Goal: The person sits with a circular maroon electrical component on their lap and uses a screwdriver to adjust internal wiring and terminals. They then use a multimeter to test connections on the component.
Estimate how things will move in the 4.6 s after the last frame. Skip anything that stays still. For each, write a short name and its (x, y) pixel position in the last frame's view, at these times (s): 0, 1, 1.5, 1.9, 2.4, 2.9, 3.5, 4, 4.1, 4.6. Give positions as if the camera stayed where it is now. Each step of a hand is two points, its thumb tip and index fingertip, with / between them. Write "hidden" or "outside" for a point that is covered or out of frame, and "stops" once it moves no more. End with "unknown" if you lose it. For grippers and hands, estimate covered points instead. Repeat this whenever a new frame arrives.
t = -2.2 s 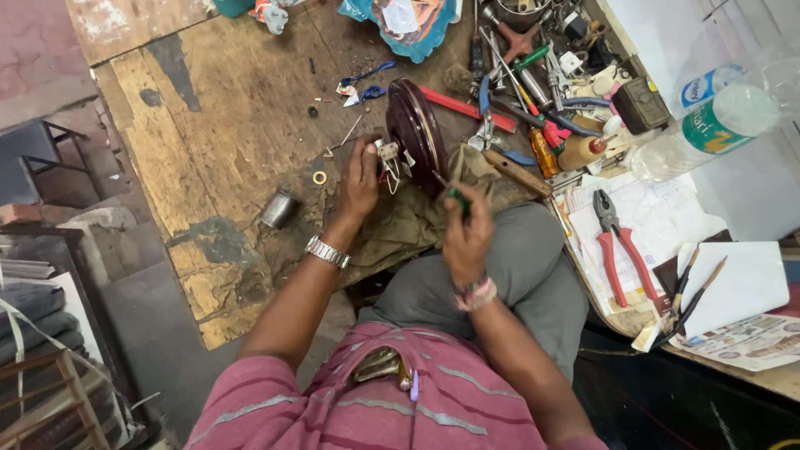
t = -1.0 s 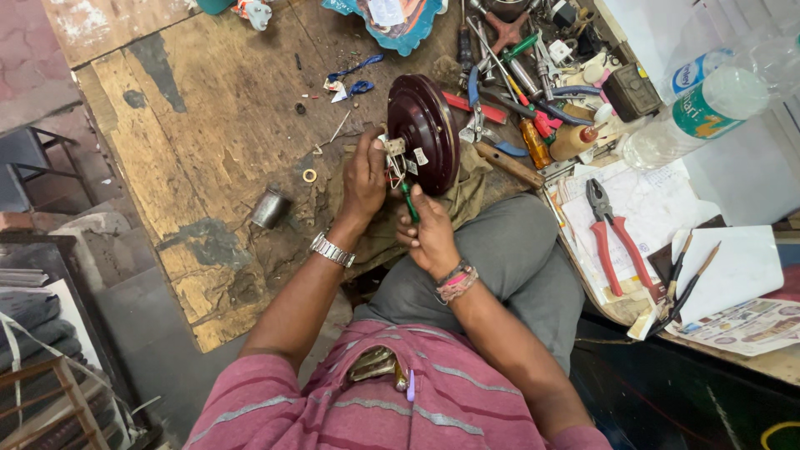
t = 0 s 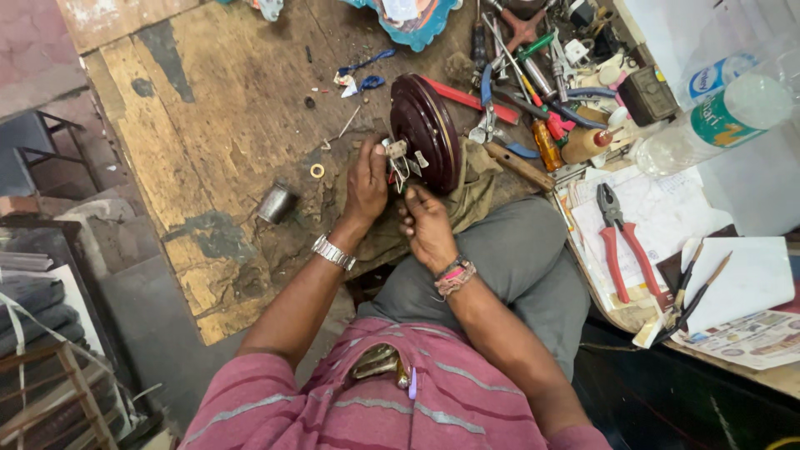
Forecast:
round maroon fan motor with wires: (422, 132) (448, 96) (440, 103) (446, 90) (438, 70) (412, 14) outside outside stops
slim green tester screwdriver: (406, 191) (450, 150) (441, 147) (436, 129) (426, 94) (415, 59) (466, 19) (483, 23) (475, 22) (452, 27)
left hand: (378, 147)/(384, 135) (396, 100)/(403, 126) (388, 109)/(404, 139) (392, 97)/(404, 126) (383, 84)/(391, 108) (385, 51)/(395, 69) (407, 17)/(400, 13) outside stops
right hand: (409, 188)/(403, 191) (443, 157)/(452, 138) (434, 151)/(440, 132) (429, 133)/(435, 113) (416, 107)/(417, 93) (420, 87)/(418, 51) (460, 29)/(467, 4) (484, 22)/(482, 15) (476, 24)/(475, 16) (454, 30)/(452, 18)

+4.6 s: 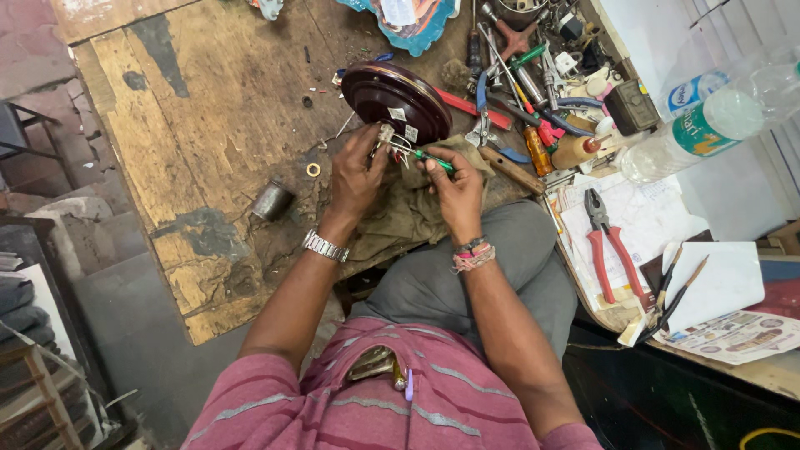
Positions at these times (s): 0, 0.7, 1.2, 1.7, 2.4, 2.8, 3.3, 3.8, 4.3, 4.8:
round maroon fan motor with wires: (395, 105) (402, 94) (405, 83) (425, 73) (436, 68) (434, 58) (436, 56) (434, 59) (433, 52) (433, 46)
slim green tester screwdriver: (430, 157) (432, 148) (434, 144) (438, 143) hidden hidden hidden hidden hidden hidden
green-handled screwdriver: (528, 55) (528, 55) (528, 55) (528, 55) (528, 55) (546, 55) (580, 55) (457, 125) (453, 118) hidden
left hand: (386, 145)/(379, 124) (393, 135)/(385, 115) (400, 125)/(388, 103) (418, 116)/(410, 92) (424, 116)/(419, 86) (422, 105)/(418, 74) (424, 106)/(419, 74) (420, 110)/(415, 77) (421, 107)/(415, 74) (422, 104)/(417, 70)
right hand: (431, 162)/(430, 149) (432, 157)/(432, 145) (430, 148)/(431, 137) (432, 144)/(435, 130) (485, 128)/(484, 125) (540, 23)/(534, 1) (585, 40)/(592, 30) (458, 107)/(464, 102) (455, 103)/(461, 93) (446, 89)/(458, 88)

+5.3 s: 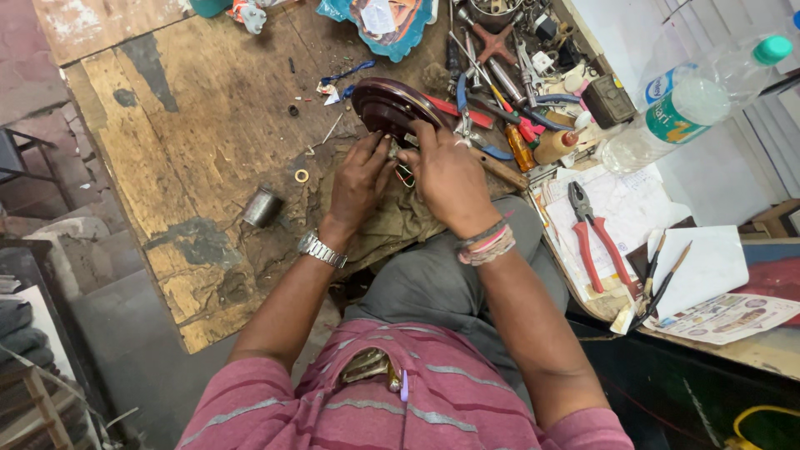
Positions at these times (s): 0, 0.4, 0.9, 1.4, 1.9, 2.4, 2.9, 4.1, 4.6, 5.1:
right hand: (406, 152)/(415, 128) (407, 152)/(420, 124) (416, 150)/(425, 135) (422, 158)/(428, 147) (423, 158)/(431, 151) (413, 146)/(426, 146) (413, 143)/(420, 139) (415, 150)/(421, 134) (428, 154)/(436, 146) (422, 154)/(428, 148)

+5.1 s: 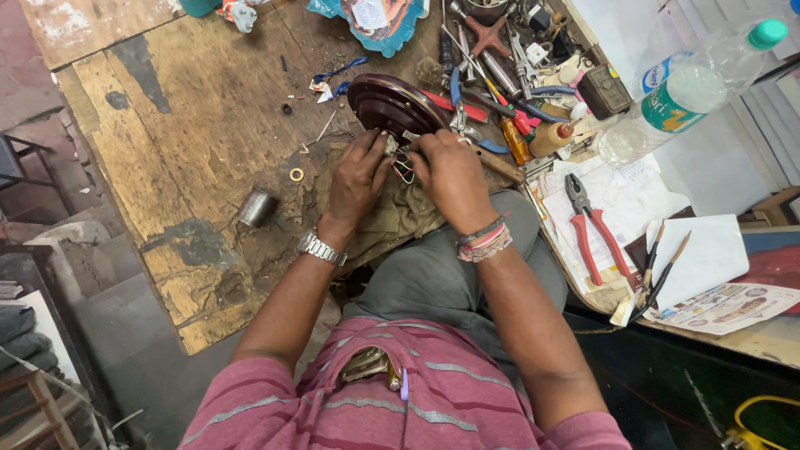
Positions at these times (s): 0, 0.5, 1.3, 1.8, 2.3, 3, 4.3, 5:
slim green tester screwdriver: hidden hidden hidden hidden hidden (414, 156) (388, 157) (375, 159)
left hand: (392, 159)/(385, 131) (393, 157)/(386, 130) (395, 152)/(387, 123) (396, 156)/(388, 128) (394, 158)/(387, 130) (364, 141)/(366, 127) (363, 147)/(368, 134) (355, 147)/(359, 133)
right hand: (411, 157)/(417, 151) (400, 147)/(402, 119) (438, 145)/(438, 135) (490, 138)/(494, 119) (411, 187)/(418, 173) (411, 161)/(418, 146) (385, 163)/(391, 150) (372, 174)/(373, 155)

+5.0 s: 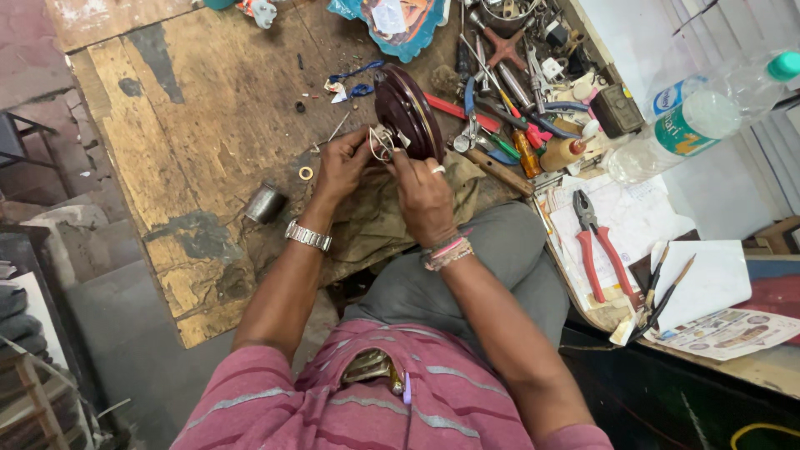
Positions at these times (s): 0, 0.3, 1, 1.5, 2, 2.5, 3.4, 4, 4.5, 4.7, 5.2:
slim green tester screwdriver: (396, 154) (398, 156) (417, 155) (423, 162) (429, 162) (415, 158) hidden hidden (438, 158) (435, 162) (419, 166)
left hand: (373, 142)/(378, 128) (370, 137)/(379, 134) (373, 141)/(377, 127) (389, 158)/(390, 133) (389, 157)/(393, 134) (390, 158)/(393, 136) (389, 157)/(393, 135) (390, 156)/(393, 132) (387, 147)/(385, 128) (379, 144)/(383, 130) (376, 152)/(381, 135)
right hand: (392, 168)/(394, 149) (396, 169)/(402, 151) (413, 158)/(419, 147) (418, 159)/(425, 154) (421, 160)/(428, 157) (413, 155)/(419, 148) (404, 156)/(415, 130) (406, 163)/(407, 142) (432, 162)/(439, 145) (431, 166)/(437, 152) (414, 169)/(421, 155)

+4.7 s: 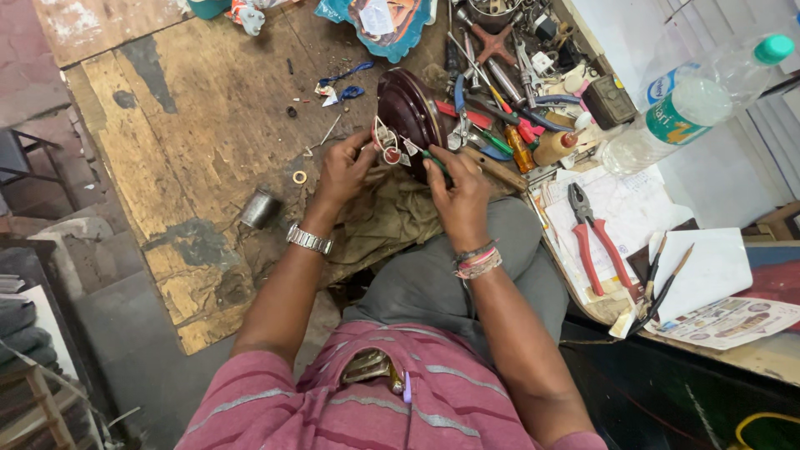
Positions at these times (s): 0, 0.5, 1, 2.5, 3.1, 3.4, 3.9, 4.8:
slim green tester screwdriver: (432, 159) (416, 163) (401, 159) hidden hidden hidden hidden hidden
right hand: (429, 163)/(435, 148) (411, 166)/(418, 151) (399, 165)/(405, 153) (381, 174)/(385, 154) (389, 168)/(393, 154) (389, 167)/(393, 155) (386, 167)/(392, 153) (387, 172)/(379, 156)

